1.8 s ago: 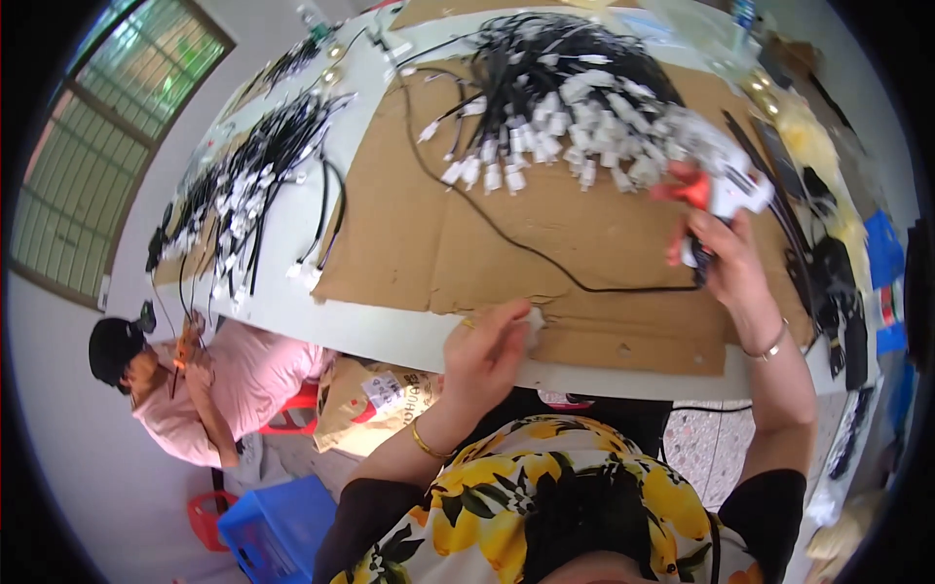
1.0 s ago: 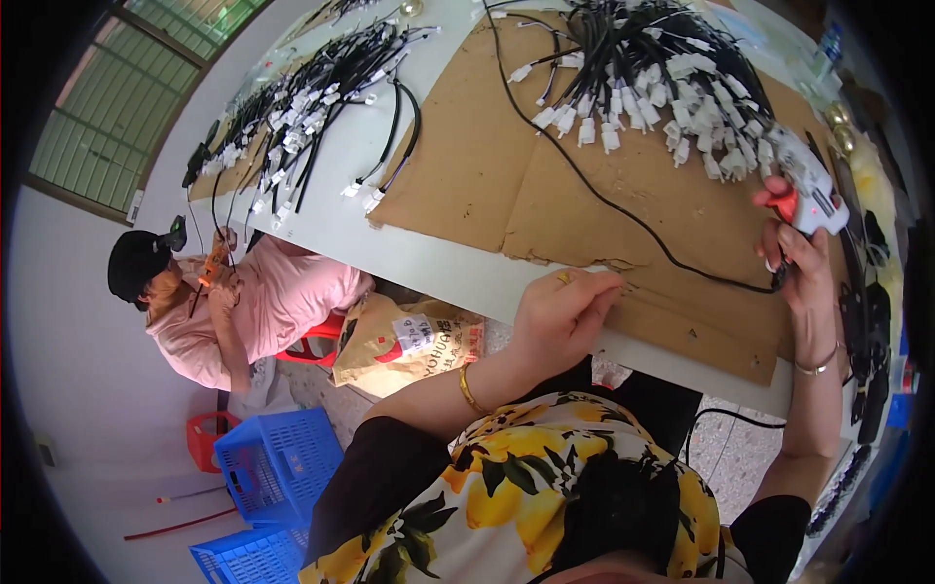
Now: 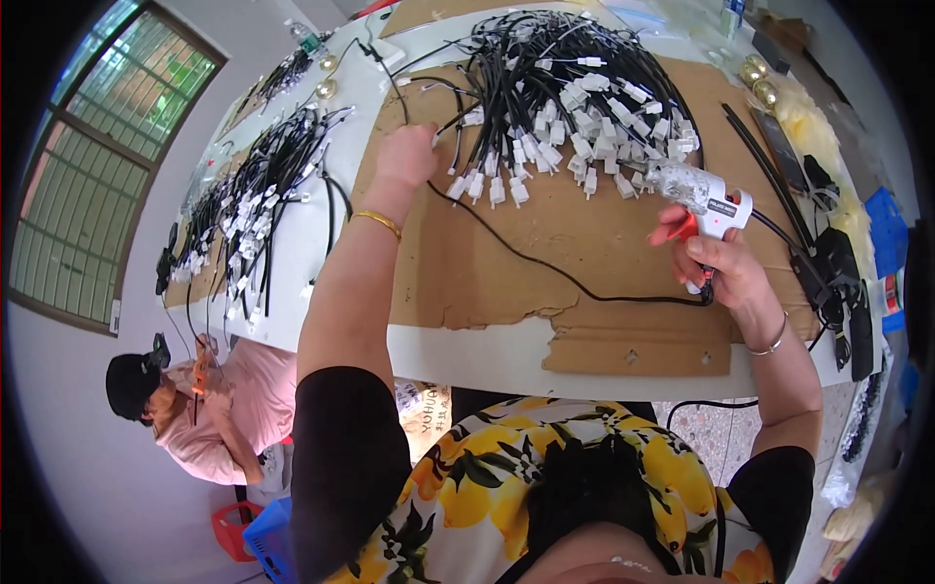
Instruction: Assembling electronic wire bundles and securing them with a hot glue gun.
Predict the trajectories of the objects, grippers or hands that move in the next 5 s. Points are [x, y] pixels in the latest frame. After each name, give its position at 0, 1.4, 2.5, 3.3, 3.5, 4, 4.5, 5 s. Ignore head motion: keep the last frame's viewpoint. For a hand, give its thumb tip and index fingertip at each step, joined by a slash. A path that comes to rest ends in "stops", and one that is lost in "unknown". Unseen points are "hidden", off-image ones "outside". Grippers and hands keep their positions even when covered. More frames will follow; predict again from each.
white hot glue gun: [709, 200] [701, 197] [702, 198] [701, 202] [700, 199] [693, 207] [688, 200] [684, 204]
left hand: [433, 147]/[431, 135] [431, 80]/[442, 87] [488, 144]/[492, 122] [405, 75]/[408, 68] [386, 89]/[387, 88] [373, 97]/[379, 75] [384, 87]/[385, 75] [376, 62]/[372, 60]
right hand: [692, 243]/[664, 212] [687, 238]/[664, 213] [698, 228]/[663, 223] [704, 234]/[669, 237] [702, 231]/[668, 237] [698, 240]/[664, 244] stops

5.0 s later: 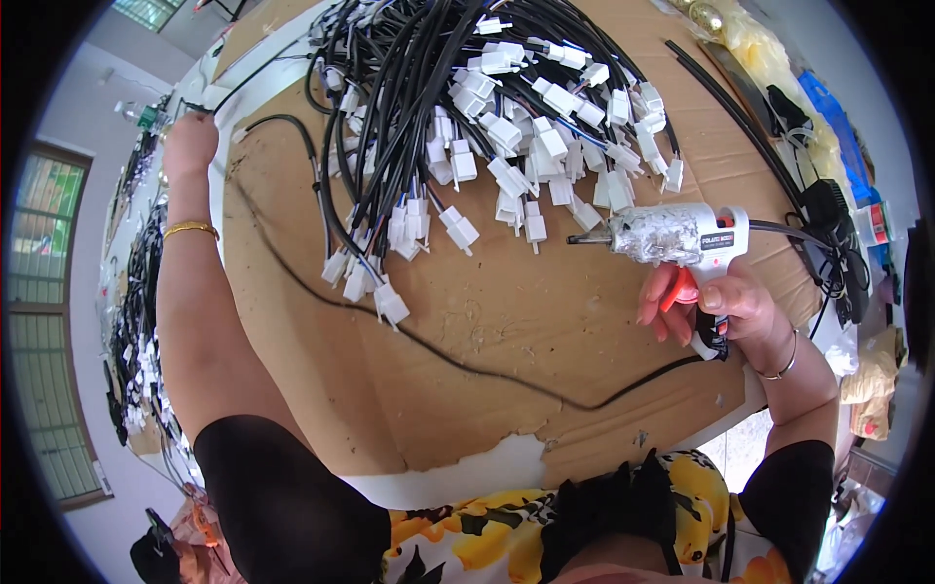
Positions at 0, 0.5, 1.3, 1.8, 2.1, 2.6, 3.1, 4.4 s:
white hot glue gun: [690, 237] [688, 239] [677, 238] [670, 240] [665, 239] [682, 236] [676, 235] [688, 195]
curved black cable with white connectors: [311, 149] [311, 149] [313, 173] hidden hidden hidden hidden hidden
left hand: [201, 121]/[199, 119] [325, 94]/[342, 102] [280, 142]/[282, 139] unknown
right hand: [709, 296]/[655, 294] [701, 300]/[648, 287] [689, 300]/[640, 290] [680, 296]/[636, 287] [670, 290]/[631, 280] [681, 292]/[638, 283] [682, 285]/[638, 276] [700, 228]/[656, 223]

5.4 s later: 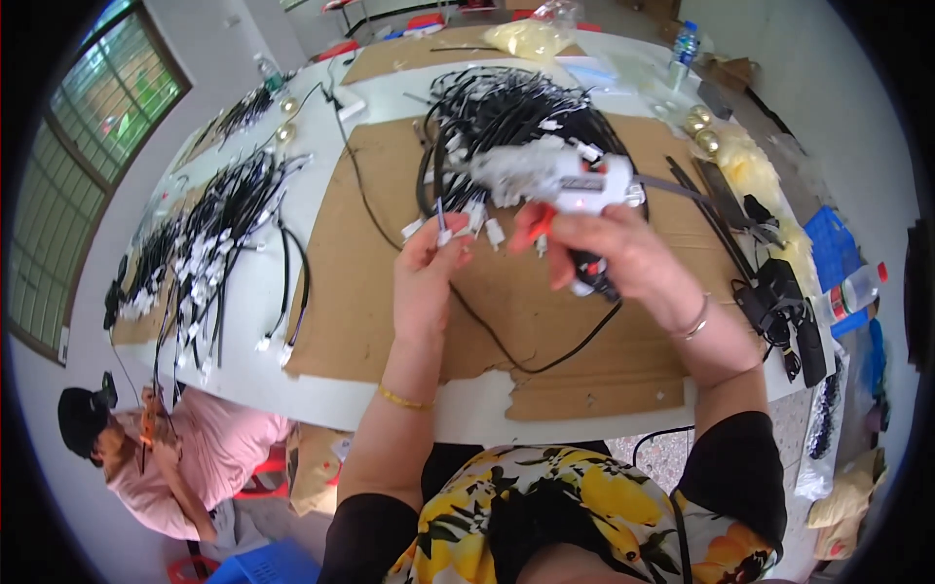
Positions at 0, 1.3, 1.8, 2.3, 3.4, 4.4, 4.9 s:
white hot glue gun: [567, 180] [547, 215] [542, 219] [538, 219] [540, 215] [541, 214] [548, 205]
black cable with white connector and blue wire: [440, 158] [447, 153] [455, 152] hidden [460, 155] [460, 153] [449, 152]
left hand: [456, 239]/[458, 216] [456, 238]/[442, 216] [457, 237]/[433, 227] unknown
right hand: [560, 222]/[529, 216] [537, 255]/[526, 233] [535, 263]/[529, 245] [529, 258]/[534, 248] [529, 251]/[530, 240] [525, 247]/[534, 232] [536, 231]/[544, 239]

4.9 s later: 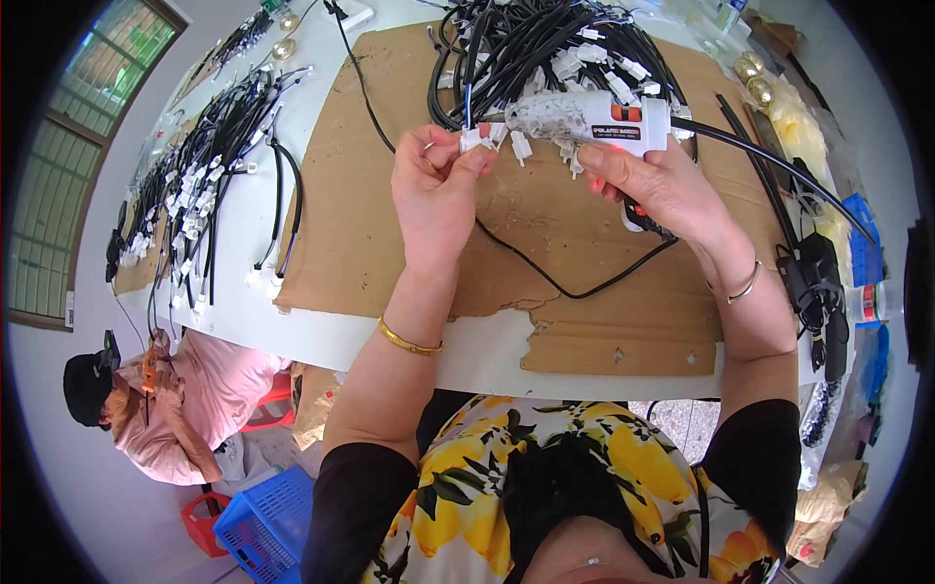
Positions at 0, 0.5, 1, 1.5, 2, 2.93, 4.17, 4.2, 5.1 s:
black cable with white connector and blue wire: [472, 51] [482, 51] [485, 55] [491, 55] [492, 57] [473, 54] [481, 55] [480, 55] [499, 61]
right hand: [583, 151]/[588, 163] [575, 160]/[579, 160] [579, 163]/[573, 148] [580, 164]/[565, 131] [583, 167]/[569, 142] [582, 155]/[577, 147] [580, 159]/[581, 156] [580, 157]/[578, 156] [572, 164]/[573, 160]

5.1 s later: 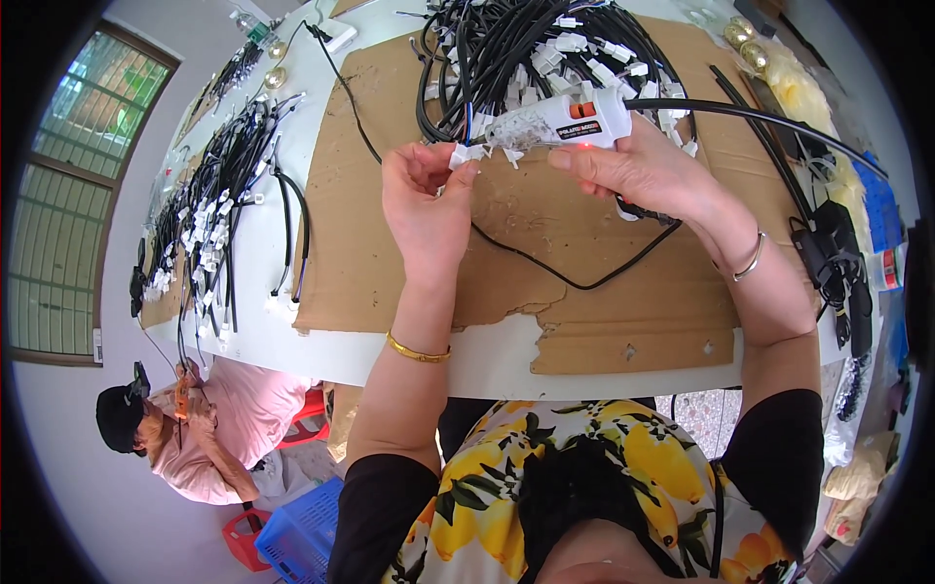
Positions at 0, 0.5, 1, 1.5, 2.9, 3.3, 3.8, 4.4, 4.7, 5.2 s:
black cable with white connector and blue wire: [473, 67] [468, 68] [471, 69] [486, 71] [483, 66] [481, 65] [476, 64] [464, 66] [465, 67] [445, 65]
right hand: [554, 164]/[560, 159] [551, 160]/[559, 152] [553, 161]/[563, 149] [554, 167]/[556, 151] [557, 167]/[558, 152] [559, 167]/[558, 149] [560, 166]/[561, 151] [563, 163]/[560, 145] [566, 167]/[553, 140] [568, 157]/[555, 135]

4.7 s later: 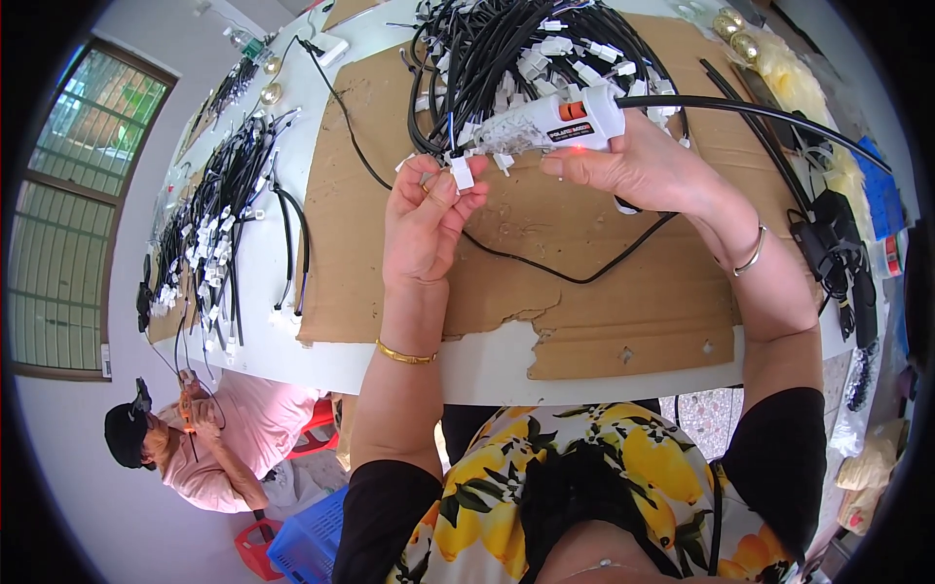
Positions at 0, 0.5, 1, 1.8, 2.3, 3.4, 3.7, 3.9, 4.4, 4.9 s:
white hot glue gun: [555, 121] [561, 113] [560, 115] [562, 119] [561, 122] [558, 129] [563, 124] [575, 104] [584, 89] [583, 90]
black cable with white connector and blue wire: [451, 77] [433, 77] [438, 80] [486, 79] [490, 81] [495, 87] [494, 80] [479, 70] [364, 58] [245, 164]
left hand: [445, 175]/[443, 160] [445, 174]/[432, 164] [456, 176]/[428, 167] [469, 176]/[427, 164] [465, 174]/[431, 170] [461, 176]/[433, 172] [459, 175]/[428, 172] [449, 170]/[412, 167] [358, 149]/[330, 160] [195, 263]/[186, 276]
right hand: [554, 173]/[541, 146] [555, 163]/[542, 141] [551, 161]/[544, 139] [551, 164]/[547, 143] [547, 167]/[546, 148] [554, 176]/[553, 158] [553, 173]/[549, 152] [565, 145]/[564, 149] [581, 117]/[578, 142] [577, 120]/[577, 147]

